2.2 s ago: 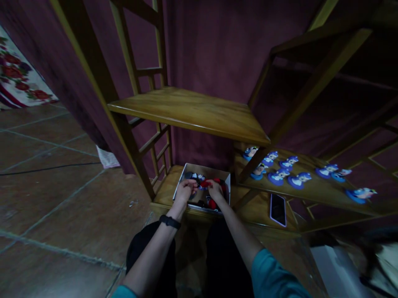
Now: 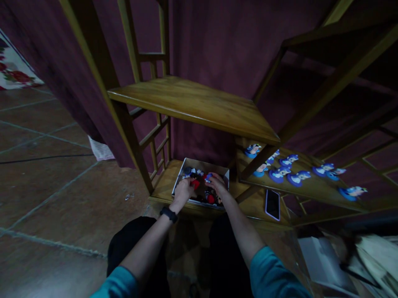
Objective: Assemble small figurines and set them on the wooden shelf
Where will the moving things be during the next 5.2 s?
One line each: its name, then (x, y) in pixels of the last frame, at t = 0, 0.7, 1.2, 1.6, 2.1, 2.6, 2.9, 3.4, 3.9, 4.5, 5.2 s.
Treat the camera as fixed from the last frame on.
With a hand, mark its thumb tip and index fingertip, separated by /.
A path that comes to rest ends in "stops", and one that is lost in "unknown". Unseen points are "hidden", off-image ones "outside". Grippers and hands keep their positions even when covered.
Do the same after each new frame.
small purple and white figurine: (208, 179) (204, 178) (202, 180) (202, 180) (204, 180) (205, 180) (202, 183) (204, 184) stops
right hand: (210, 178)/(209, 174) (203, 180)/(205, 175) (201, 182)/(204, 177) (199, 183)/(204, 179) (201, 181)/(206, 179) (201, 181)/(204, 181) (203, 186)/(202, 178) (205, 185)/(206, 182) (203, 186)/(205, 185) (207, 187)/(207, 180) (205, 190)/(205, 186)

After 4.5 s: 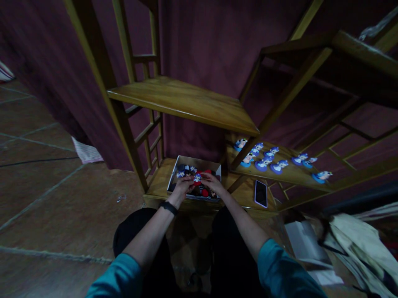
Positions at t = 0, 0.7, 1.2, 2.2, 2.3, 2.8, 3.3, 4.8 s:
small purple and white figurine: (197, 178) (198, 178) (203, 179) (207, 183) (206, 184) (201, 180) (200, 182) (199, 178)
left hand: (197, 182)/(195, 179) (198, 181)/(195, 179) (194, 185)/(200, 177) (197, 188)/(204, 180) (198, 188)/(205, 181) (201, 185)/(198, 185) (199, 186)/(198, 185) (199, 183)/(198, 181)
right hand: (200, 181)/(200, 175) (199, 183)/(199, 180) (203, 184)/(200, 177) (207, 187)/(205, 180) (206, 188)/(205, 180) (203, 184)/(204, 183) (201, 185)/(201, 183) (202, 182)/(202, 180)

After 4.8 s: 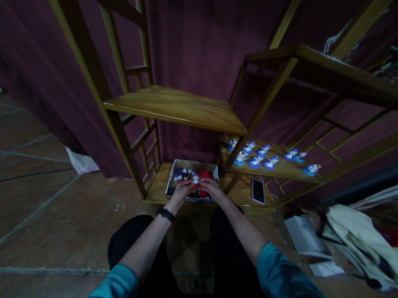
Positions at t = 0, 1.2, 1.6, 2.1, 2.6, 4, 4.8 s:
small purple and white figurine: (196, 180) (198, 180) (196, 182) (198, 191) (202, 191) (202, 184) (200, 182)
left hand: (197, 185)/(196, 183) (199, 186)/(195, 183) (198, 189)/(196, 185) (201, 201)/(197, 194) (205, 200)/(202, 195) (201, 192)/(200, 184) (200, 185)/(198, 178)
right hand: (200, 183)/(200, 181) (200, 183)/(201, 183) (200, 188)/(200, 185) (202, 203)/(201, 191) (204, 201)/(203, 193) (203, 192)/(202, 188) (202, 188)/(202, 182)

